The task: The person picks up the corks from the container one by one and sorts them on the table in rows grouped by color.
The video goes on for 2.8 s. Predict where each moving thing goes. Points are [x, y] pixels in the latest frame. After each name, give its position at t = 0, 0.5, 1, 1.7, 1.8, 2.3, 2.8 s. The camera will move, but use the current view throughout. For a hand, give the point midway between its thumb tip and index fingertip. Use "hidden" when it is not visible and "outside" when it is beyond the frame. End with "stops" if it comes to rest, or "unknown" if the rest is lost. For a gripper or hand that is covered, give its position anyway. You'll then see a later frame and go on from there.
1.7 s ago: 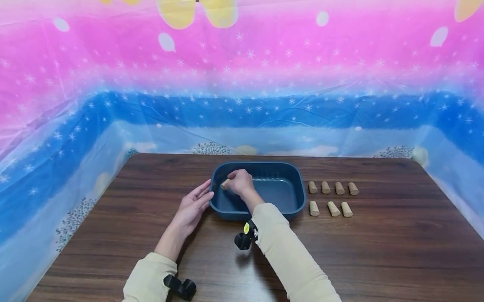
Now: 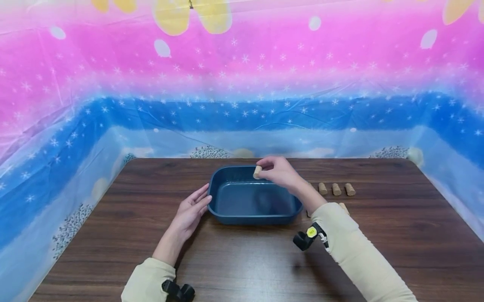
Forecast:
light tan cork: [258, 172] [283, 175] [312, 185] [351, 201] [353, 202] [357, 210] [357, 210]
right hand: [252, 168] [276, 172] [306, 181] [341, 195] [343, 197] [347, 205] [347, 206]

